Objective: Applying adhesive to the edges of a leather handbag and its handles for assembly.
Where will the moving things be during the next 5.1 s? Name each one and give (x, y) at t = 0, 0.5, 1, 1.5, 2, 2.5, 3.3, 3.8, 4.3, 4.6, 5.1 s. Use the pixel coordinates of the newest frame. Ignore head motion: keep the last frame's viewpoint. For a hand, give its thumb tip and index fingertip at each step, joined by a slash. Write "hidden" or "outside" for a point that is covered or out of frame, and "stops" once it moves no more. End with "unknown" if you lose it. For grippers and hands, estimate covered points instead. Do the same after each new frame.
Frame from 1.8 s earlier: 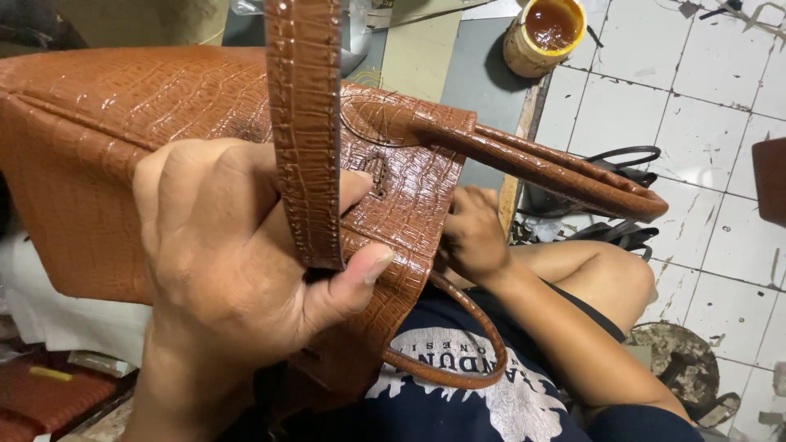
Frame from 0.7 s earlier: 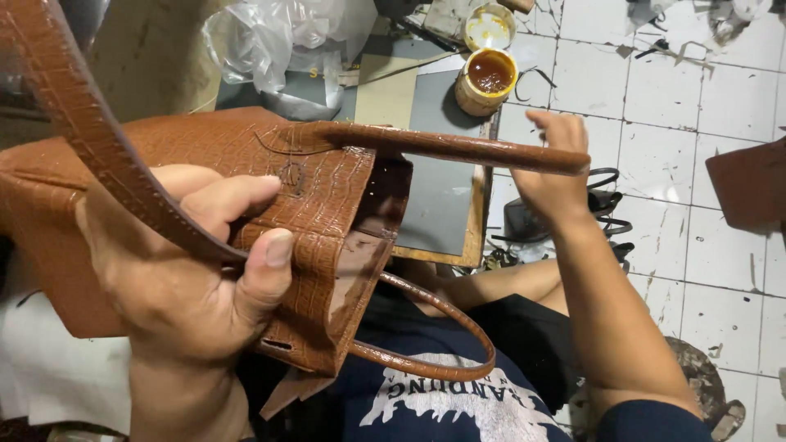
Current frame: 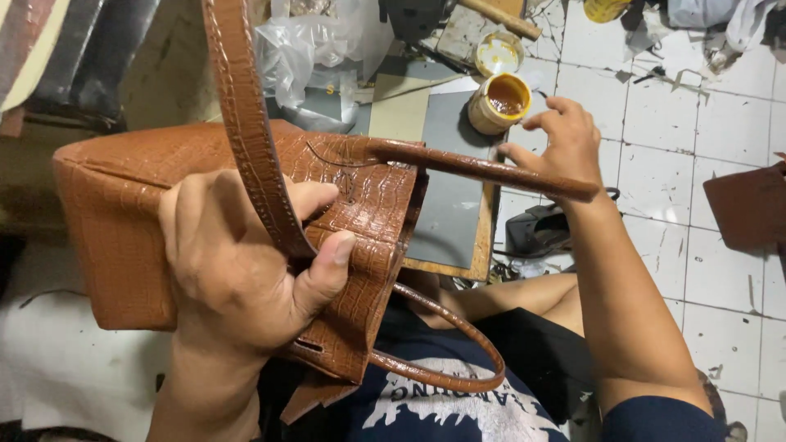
brown crocodile-pattern leather handbag: (239, 227) (244, 219) (246, 218) (248, 218) (275, 214) (279, 215) (246, 213) (255, 216) (271, 231) (306, 250) (364, 299)
left hand: (353, 230)/(329, 188) (364, 220)/(335, 180) (367, 223)/(345, 182) (362, 220)/(335, 183) (371, 222)/(345, 176) (369, 216)/(343, 175) (371, 218)/(344, 177) (362, 222)/(337, 182) (337, 230)/(325, 208) (285, 221)/(268, 229) (149, 270)/(184, 296)
right hand: (504, 150)/(527, 133) (424, 262)/(405, 236) (405, 262)/(400, 242) (433, 271)/(397, 258) (372, 270)/(363, 212) (383, 271)/(373, 213) (426, 259)/(409, 233) (429, 274)/(408, 260) (513, 253)/(605, 162) (503, 359)/(537, 258) (523, 401)/(595, 375)

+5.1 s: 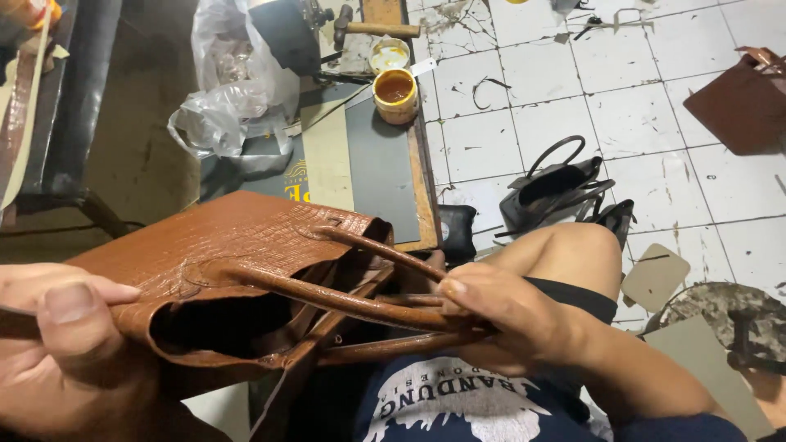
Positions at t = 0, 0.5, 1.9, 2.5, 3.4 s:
brown crocodile-pattern leather handbag: (246, 276) (236, 312) (358, 188) (307, 209) (251, 249)
left hand: (70, 287)/(116, 310) (37, 333)/(101, 324) (381, 317)/(385, 306) (401, 298)/(383, 296) (401, 287)/(389, 266)
right hand: (443, 341)/(448, 287) (496, 267)/(483, 187) (461, 40)/(457, 31) (322, 78)/(359, 103) (213, 182)/(112, 128)

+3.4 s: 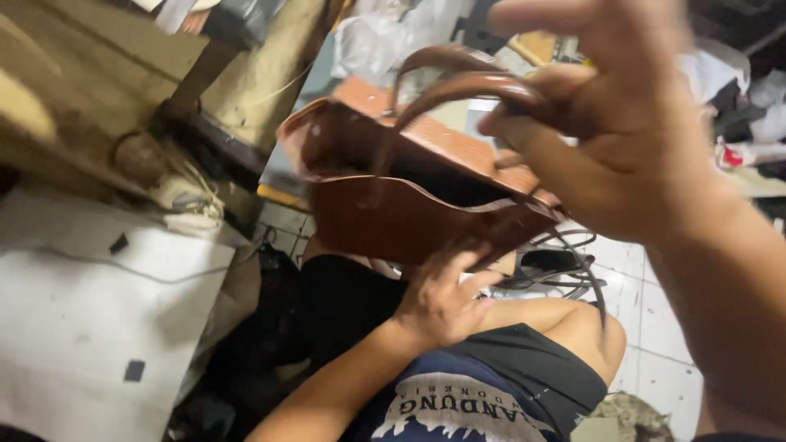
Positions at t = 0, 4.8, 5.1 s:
right hand: (503, 124)/(527, 18) (530, 148)/(544, 122) (532, 143)/(543, 129)

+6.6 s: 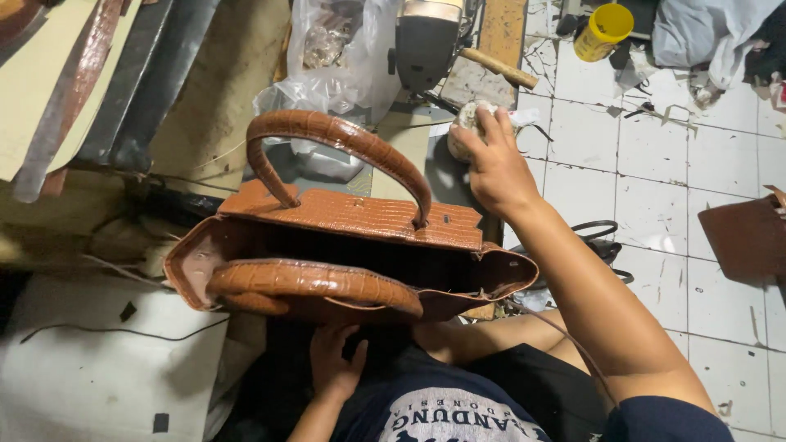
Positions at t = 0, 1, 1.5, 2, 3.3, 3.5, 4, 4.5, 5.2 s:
brown crocodile-pattern leather handbag: (350, 264) (346, 270) (356, 259) (360, 246) (335, 262) stops
small yellow-rimmed glue jar: (470, 136) (456, 124) stops
glue-stained white jar lid: (476, 122) (460, 111) stops
left hand: (365, 347)/(355, 330) (432, 232)/(419, 215) (436, 244)/(418, 204) (431, 281)/(414, 239) (382, 390)/(382, 383) (382, 398)/(383, 390) (376, 400)/(377, 386) (359, 380)/(355, 363) (383, 364)/(358, 339)
right hand: (478, 161)/(458, 134) (552, 262)/(566, 190) (538, 252)/(554, 222) (521, 264)/(531, 237) (485, 283)/(473, 272) (484, 281)/(473, 271) (470, 286)/(466, 272) (460, 298)/(470, 289) (457, 337)/(481, 299)

